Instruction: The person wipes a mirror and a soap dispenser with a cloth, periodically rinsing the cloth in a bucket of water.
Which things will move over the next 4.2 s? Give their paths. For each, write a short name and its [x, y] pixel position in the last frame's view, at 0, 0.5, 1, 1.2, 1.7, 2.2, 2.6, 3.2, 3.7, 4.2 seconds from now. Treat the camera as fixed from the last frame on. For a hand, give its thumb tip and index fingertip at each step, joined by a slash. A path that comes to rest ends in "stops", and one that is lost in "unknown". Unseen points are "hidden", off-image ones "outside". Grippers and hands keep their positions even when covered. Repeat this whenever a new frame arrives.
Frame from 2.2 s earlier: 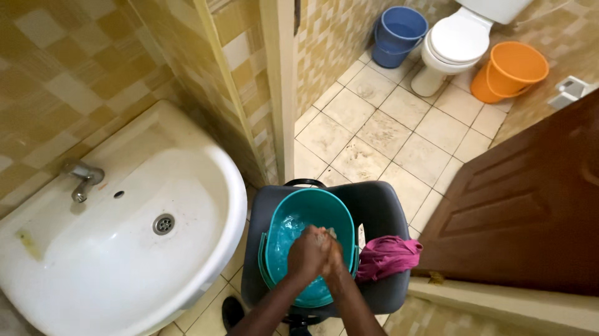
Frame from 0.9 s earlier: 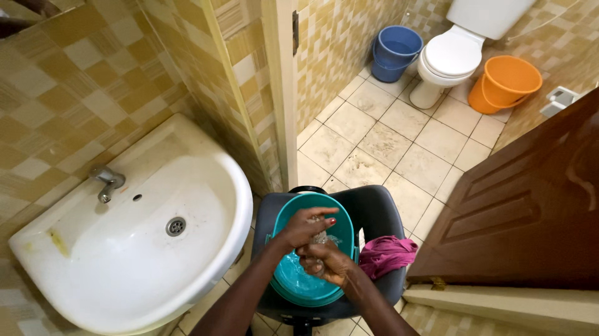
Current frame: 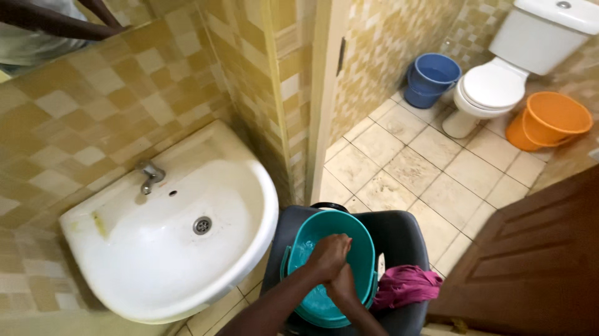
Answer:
grey-brown cleaning cloth: [337, 247] [336, 241] [291, 256] [248, 255] [131, 259] [49, 280] [26, 256] outside hidden outside
left hand: [350, 242]/[341, 250] [348, 246]/[333, 221] [291, 281]/[280, 233] [235, 290]/[225, 231] [115, 319]/[85, 273] outside/[5, 272] [25, 273]/[29, 251] unknown
right hand: [321, 270]/[323, 269] [328, 267]/[336, 246] [289, 252]/[288, 236] [266, 248]/[265, 230] [139, 245]/[136, 235] [71, 238]/[74, 219] [19, 235]/[35, 214] outside unknown

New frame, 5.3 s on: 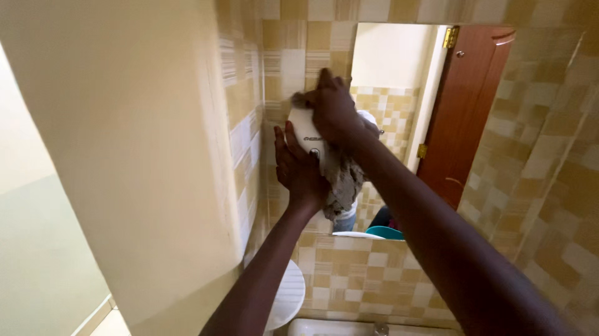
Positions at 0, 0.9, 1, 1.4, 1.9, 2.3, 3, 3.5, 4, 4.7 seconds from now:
grey-brown cleaning cloth: [341, 173] [339, 183] [337, 183] [335, 180] [332, 168] [333, 172] [315, 206] [323, 194] [346, 181] [344, 206]
left hand: [315, 156]/[285, 123] [318, 156]/[281, 125] [321, 156]/[281, 126] [314, 158]/[279, 128] [316, 164]/[280, 126] [321, 168]/[283, 126] [303, 151]/[282, 119] [305, 133]/[312, 113] [297, 135]/[303, 114] [298, 140]/[300, 116]
right hand: [314, 105]/[298, 100] [309, 126]/[289, 120] [314, 119]/[296, 113] [313, 119]/[293, 111] [308, 107]/[291, 101] [304, 111]/[285, 112] [318, 151]/[328, 120] [340, 139]/[339, 117] [348, 113]/[343, 107] [352, 153]/[350, 131]

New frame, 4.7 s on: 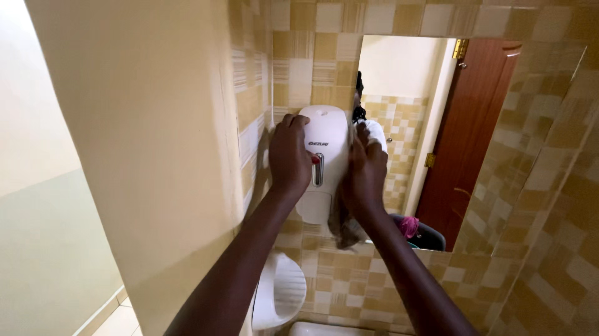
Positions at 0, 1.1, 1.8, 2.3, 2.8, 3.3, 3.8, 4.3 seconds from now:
grey-brown cleaning cloth: [344, 205] [298, 139] [307, 151] [289, 169] [284, 174] [298, 163] [301, 207] [281, 171]
left hand: [302, 142]/[304, 120] [302, 122]/[289, 99] [301, 108]/[300, 94] [305, 119]/[302, 114] [298, 135]/[299, 122] [299, 105]/[301, 102] [287, 169]/[282, 156] [292, 120]/[292, 110]
right hand: [353, 156]/[351, 135] [339, 105]/[328, 99] [333, 125]/[322, 108] [331, 126]/[318, 114] [331, 126]/[320, 117] [326, 121]/[318, 114] [322, 122]/[314, 115] [312, 119]/[309, 113]

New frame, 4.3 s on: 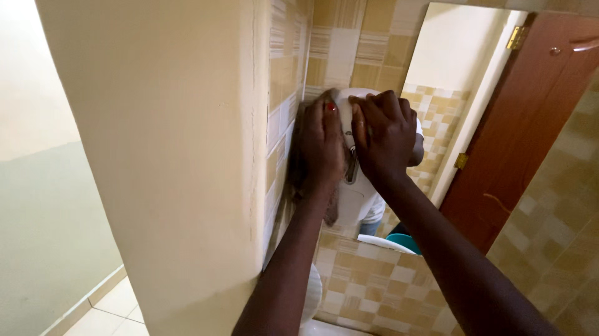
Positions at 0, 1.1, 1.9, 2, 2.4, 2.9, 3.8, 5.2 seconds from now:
grey-brown cleaning cloth: [309, 168] [310, 177] [307, 180] [303, 171] [310, 172] [327, 230] [395, 306] [354, 133]
left hand: [330, 107]/[331, 94] [321, 128]/[328, 125] [335, 134]/[327, 117] [340, 107]/[336, 96] [324, 127]/[331, 120] [313, 181]/[325, 176] [410, 250]/[413, 249] [335, 170]/[338, 142]
right hand: [356, 108]/[354, 101] [358, 111]/[356, 104] [361, 111]/[359, 105] [360, 110]/[359, 104] [367, 107]/[362, 105] [366, 105]/[363, 102] [393, 301]/[392, 278] [371, 146]/[376, 111]

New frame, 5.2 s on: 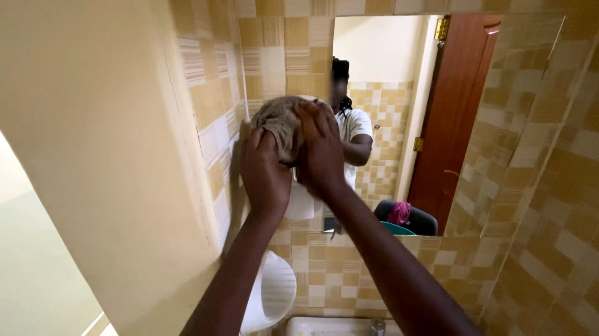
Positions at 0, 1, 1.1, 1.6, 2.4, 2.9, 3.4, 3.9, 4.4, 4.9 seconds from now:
grey-brown cleaning cloth: [285, 129] [318, 205] [321, 197] [317, 131] [311, 195] [316, 183] [314, 178] [317, 197] [308, 186] [304, 163]
left hand: [277, 162]/[273, 138] [282, 143]/[284, 120] [282, 144]/[285, 121] [279, 138]/[284, 117] [280, 119]/[285, 120] [278, 135]/[284, 118] [271, 179]/[276, 152] [270, 186]/[276, 152] [270, 186]/[266, 149] [271, 193]/[268, 152]
right hand: [302, 137]/[299, 108] [306, 206]/[310, 192] [304, 206]/[309, 191] [293, 146]/[300, 121] [301, 186]/[295, 168] [307, 181]/[296, 163] [314, 177]/[304, 166] [321, 194]/[309, 184] [303, 181]/[294, 169] [302, 165]/[292, 145]

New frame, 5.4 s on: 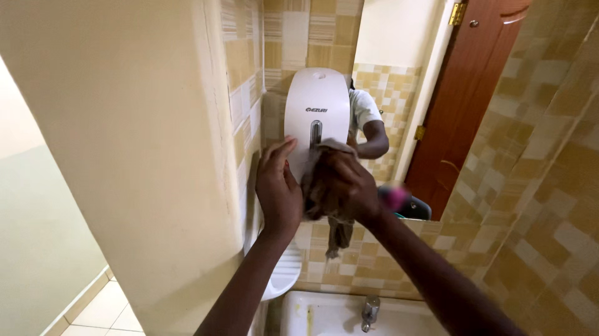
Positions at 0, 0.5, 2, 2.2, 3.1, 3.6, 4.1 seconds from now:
grey-brown cleaning cloth: [331, 187] [334, 185] [334, 166] [330, 195] [321, 190] [323, 200] [315, 179]
left hand: [283, 170]/[293, 140] [301, 152]/[319, 111] [300, 148]/[320, 105] [295, 155]/[313, 101] [292, 160]/[309, 108] [289, 163]/[298, 111] [282, 186]/[273, 157]
right hand: [322, 188]/[317, 167] [342, 165]/[357, 147] [312, 171]/[328, 144] [318, 194]/[320, 166] [312, 180]/[318, 155] [313, 205]/[309, 171] [301, 185]/[308, 154]

